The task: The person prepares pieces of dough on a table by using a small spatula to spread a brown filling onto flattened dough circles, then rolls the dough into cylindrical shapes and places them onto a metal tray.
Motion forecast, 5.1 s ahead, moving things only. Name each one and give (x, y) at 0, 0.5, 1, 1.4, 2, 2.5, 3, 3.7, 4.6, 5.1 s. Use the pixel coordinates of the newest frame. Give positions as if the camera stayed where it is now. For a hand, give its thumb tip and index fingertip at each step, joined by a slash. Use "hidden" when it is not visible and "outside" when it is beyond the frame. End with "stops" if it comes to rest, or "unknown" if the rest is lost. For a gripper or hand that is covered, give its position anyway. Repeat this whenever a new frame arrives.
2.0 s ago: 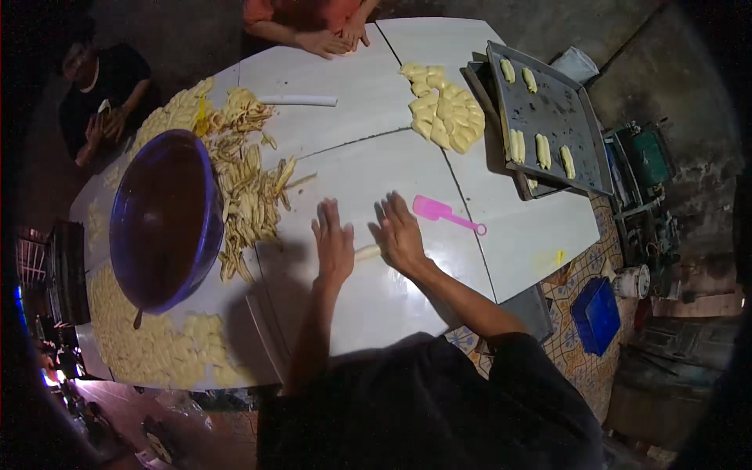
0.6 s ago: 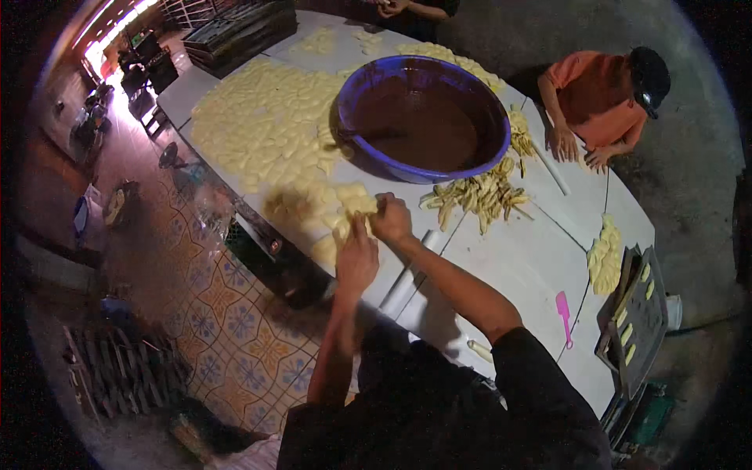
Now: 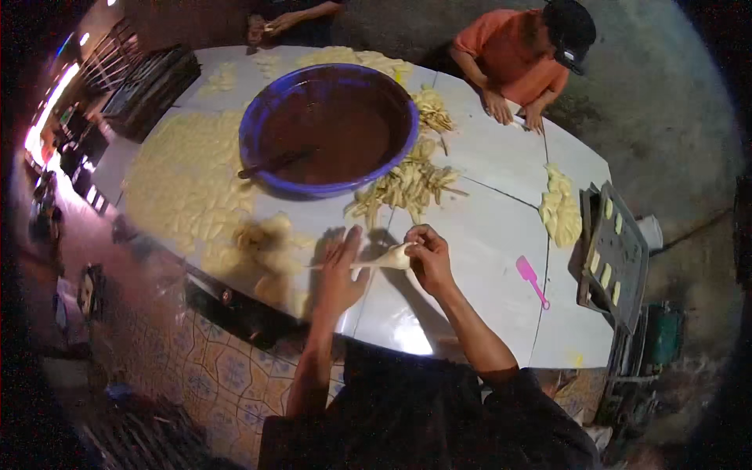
pink plastic spatula: (531, 278) (531, 278) (531, 278) (531, 278) (531, 278) (531, 278) (531, 278) (517, 278) (352, 165) (381, 156)
white rolling pin: (352, 286) (352, 286) (352, 286) (352, 286) (352, 286) (458, 299) (464, 294) (402, 257) (355, 304) (355, 303)
pale dough piece: (350, 266) (416, 289) (460, 315) (465, 297) stops
pale dough piece: (397, 256) (547, 289) (514, 307) stops
left hand: (366, 266)/(355, 225) (398, 278)/(410, 282) (453, 299)/(451, 310) (450, 297)/(450, 286) (460, 325)/(459, 286) (435, 304)/(448, 292) (447, 283)/(443, 257) (403, 262)/(408, 235) (368, 312)/(365, 294) (362, 299)/(362, 285)
right hand: (405, 246)/(408, 231) (559, 286)/(569, 273) (496, 321)/(501, 300) (464, 294)/(456, 290) (459, 315)/(462, 293) (475, 313)/(479, 296) (471, 291)/(472, 276) (519, 281)/(526, 272) (359, 168)/(347, 173) (386, 157)/(381, 160)

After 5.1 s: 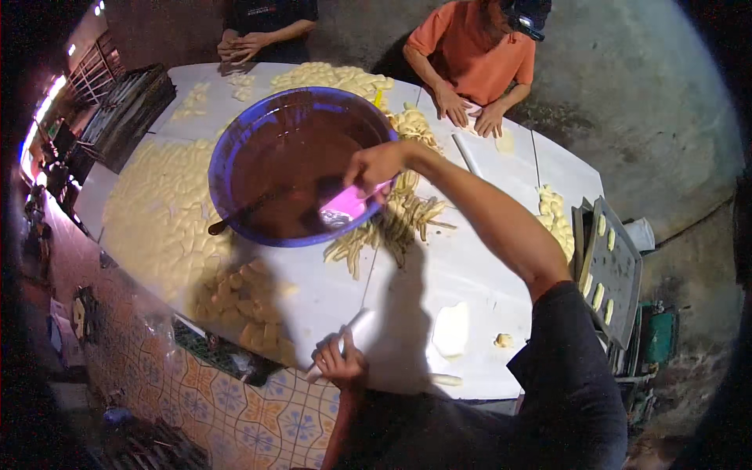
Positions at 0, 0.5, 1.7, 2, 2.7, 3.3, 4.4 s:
pink plastic spatula: (356, 200) (460, 344) (529, 319) stops
white rolling pin: (340, 345) (335, 340) (332, 319) stops
pale dough piece: (450, 330) (450, 330) (450, 330) (450, 330) (450, 325) (450, 318) (439, 349)
banana strip: hidden hidden (401, 246) (436, 301) (444, 329) hidden hidden
left hand: (347, 338)/(346, 325) (342, 339)/(340, 319) (345, 323)/(343, 307) (399, 323)/(406, 310) (432, 347)/(440, 334) (438, 337)/(447, 313) (424, 346)/(432, 333)
right hand: (362, 198)/(358, 199) (457, 357)/(452, 337) (393, 252)/(400, 237) (446, 302)/(446, 298) (449, 352)/(448, 342) (450, 338)/(454, 321) (452, 353)/(446, 339)

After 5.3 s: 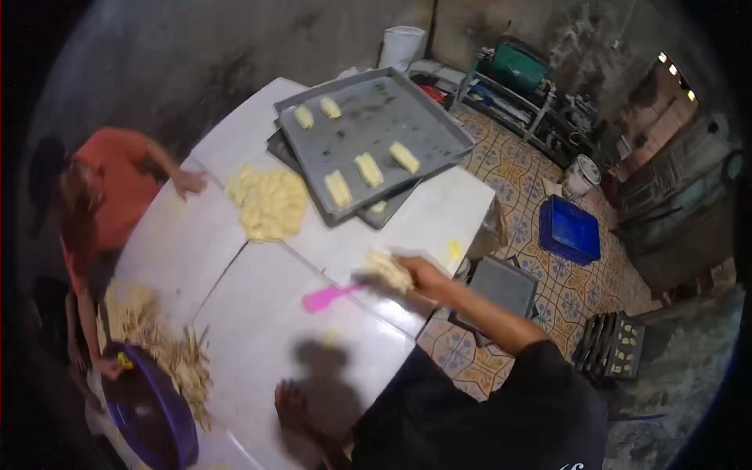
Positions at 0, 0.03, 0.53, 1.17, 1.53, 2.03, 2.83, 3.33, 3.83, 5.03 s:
pink plastic spatula: (331, 295) (331, 295) (331, 295) (331, 295) (331, 295) (331, 295) (331, 295) (331, 295) (343, 279) (169, 425)
white rolling pin: (244, 452) (244, 452) (244, 452) (244, 452) (244, 452) (244, 452) (306, 414) (279, 378) (251, 396) (278, 457)
rolled dough log: (385, 274) (395, 227) (434, 147) stops
pale dough piece: (392, 268) (400, 222) (438, 141) stops
pale dough piece: (330, 337) (330, 337) (330, 337) (306, 402) (299, 400) (314, 397) (299, 396) stops
left hand: (294, 396)/(281, 382) (295, 391)/(280, 378) (303, 392)/(297, 387) (307, 398)/(307, 386) (288, 404)/(271, 402) (342, 394)/(299, 384) (299, 423)/(293, 411) (254, 348)/(227, 340) (270, 379)/(250, 356) (298, 441)/(279, 436)
right hand: (389, 262)/(376, 268) (404, 223)/(392, 226) (418, 180)/(415, 174) (316, 404)/(298, 392) (315, 391)/(303, 377) (334, 391)/(308, 382) (336, 387)/(324, 380) (292, 341)/(286, 329) (350, 278)/(346, 266) (169, 423)/(172, 423)

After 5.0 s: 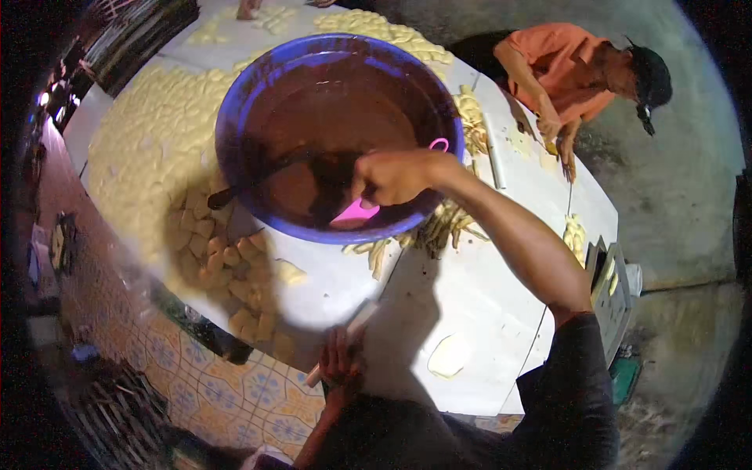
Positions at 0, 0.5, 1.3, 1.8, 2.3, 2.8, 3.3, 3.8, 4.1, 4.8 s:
pink plastic spatula: (370, 202) (462, 369) (501, 355) (505, 360) stops
white rolling pin: (343, 343) (337, 327) (332, 333) (333, 333) (373, 346) stops
pale dough piece: (450, 355) (450, 355) (450, 355) (450, 355) (450, 355) (449, 353) (448, 348) (446, 333) (450, 329) (419, 387)
banana strip: hidden hidden hidden (376, 246) (443, 342) (438, 356) hidden hidden hidden hidden
left hand: (357, 348)/(359, 328) (348, 324)/(356, 310) (344, 335)/(349, 314) (347, 337)/(350, 314) (433, 344)/(443, 335) (426, 363)/(430, 354) (424, 348)/(441, 340) (442, 323)/(438, 291) (436, 327)/(456, 297) (376, 339)/(378, 318)
right hand: (370, 200)/(360, 198) (458, 378)/(457, 361) (498, 334)/(506, 323) (381, 251)/(374, 239) (447, 350)/(449, 342) (442, 371)/(444, 365) (443, 360)/(449, 350) (451, 327)/(472, 311) (467, 331)/(475, 316) (522, 394)/(534, 396)

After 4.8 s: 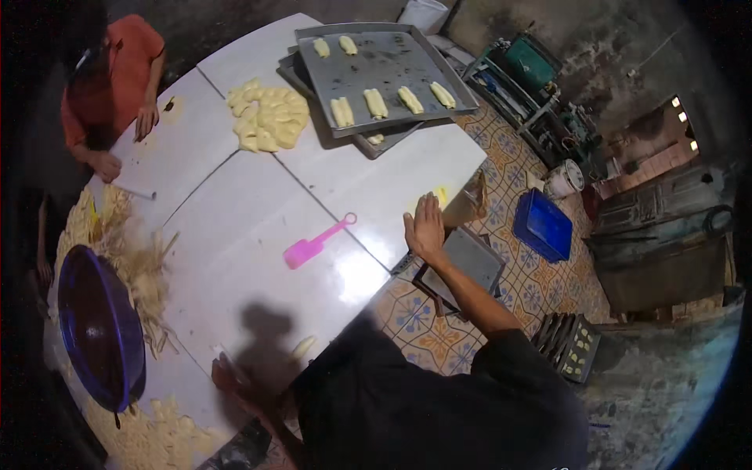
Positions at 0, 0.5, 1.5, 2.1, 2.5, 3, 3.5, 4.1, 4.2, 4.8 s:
pink plastic spatula: (316, 242) (316, 242) (316, 242) (316, 242) (316, 242) (316, 242) (316, 242) (316, 242) (316, 242) (233, 265)
white rolling pin: (235, 374) (243, 389) (224, 395) (224, 395) (224, 395) (219, 402) (271, 330) (228, 302) (237, 290) (234, 407)
pale dough piece: hidden hidden (233, 447) (226, 384) (262, 327) (266, 321) stops
left hand: (243, 365)/(226, 356) (240, 375)/(221, 364) (232, 432)/(222, 436) (232, 378)/(227, 369) (262, 333)/(240, 317) (252, 370)/(225, 373) (273, 354)/(262, 336) (185, 285)/(160, 284) (194, 276)/(167, 272) (238, 400)/(219, 394)
right hand: (406, 213)/(423, 195) (266, 319)/(249, 297) (235, 393)/(225, 389) (228, 382)/(216, 372) (283, 323)/(264, 309) (291, 320)/(273, 305) (295, 313)/(279, 304) (229, 271)/(223, 260) (241, 251)/(238, 237) (235, 274)/(236, 263)

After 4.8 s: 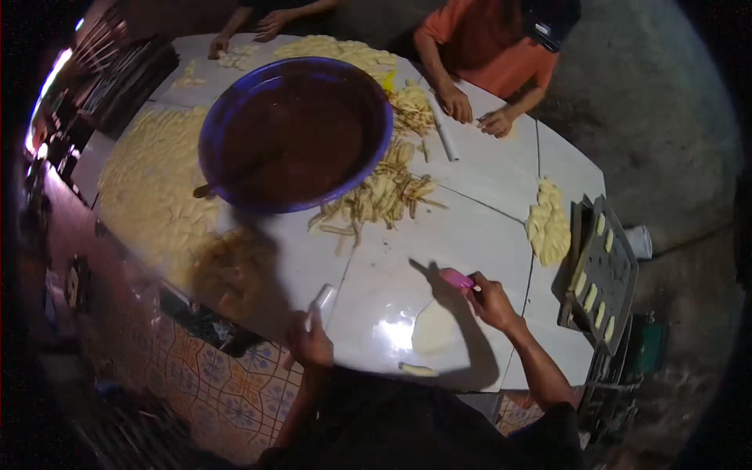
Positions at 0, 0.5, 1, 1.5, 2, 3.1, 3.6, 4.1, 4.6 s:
pink plastic spatula: (466, 283) (334, 153) (333, 172) (445, 344) (483, 345) (512, 328) stops
white rolling pin: (309, 325) (315, 330) (312, 330) (305, 324) (296, 321) (334, 318) stops
pale dough piece: (435, 327) (435, 327) (435, 327) (435, 327) (435, 327) (435, 327) (436, 326) (436, 322) (433, 310)
banana strip: hidden hidden hidden hidden hidden (424, 308) (424, 332) hidden hidden
left hand: (313, 324)/(311, 304) (332, 335)/(326, 312) (327, 328)/(326, 313) (309, 317)/(309, 299) (307, 311)/(306, 288) (422, 314)/(425, 307) (414, 344)/(419, 334) (418, 329)/(428, 308) (422, 310)/(411, 280)
right hand: (462, 290)/(463, 282) (328, 170)/(331, 164) (328, 183)/(327, 183) (435, 353)/(437, 333) (485, 348)/(477, 339) (431, 320)/(428, 309) (435, 347)/(434, 340) (439, 335)/(438, 323) (429, 312)/(447, 289)

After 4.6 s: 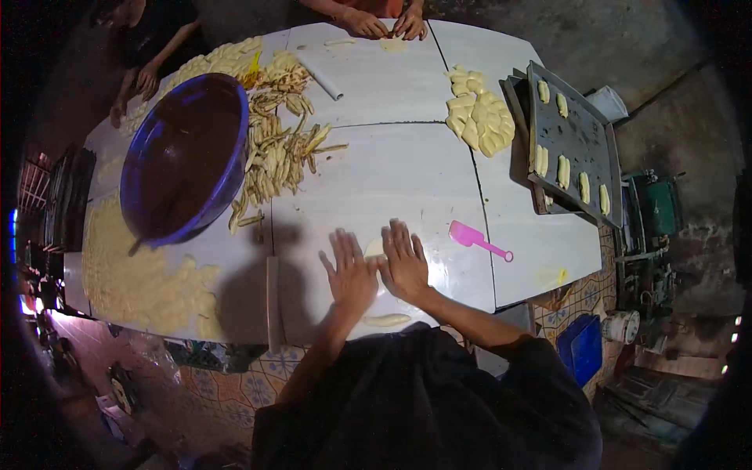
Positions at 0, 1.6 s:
pale dough piece: (387, 320) (552, 172)
pale dough piece: (376, 254) (559, 176)
left hand: (373, 258)/(348, 233) (395, 260)/(390, 247)
right hand: (379, 257)/(388, 226) (548, 181)/(538, 173)

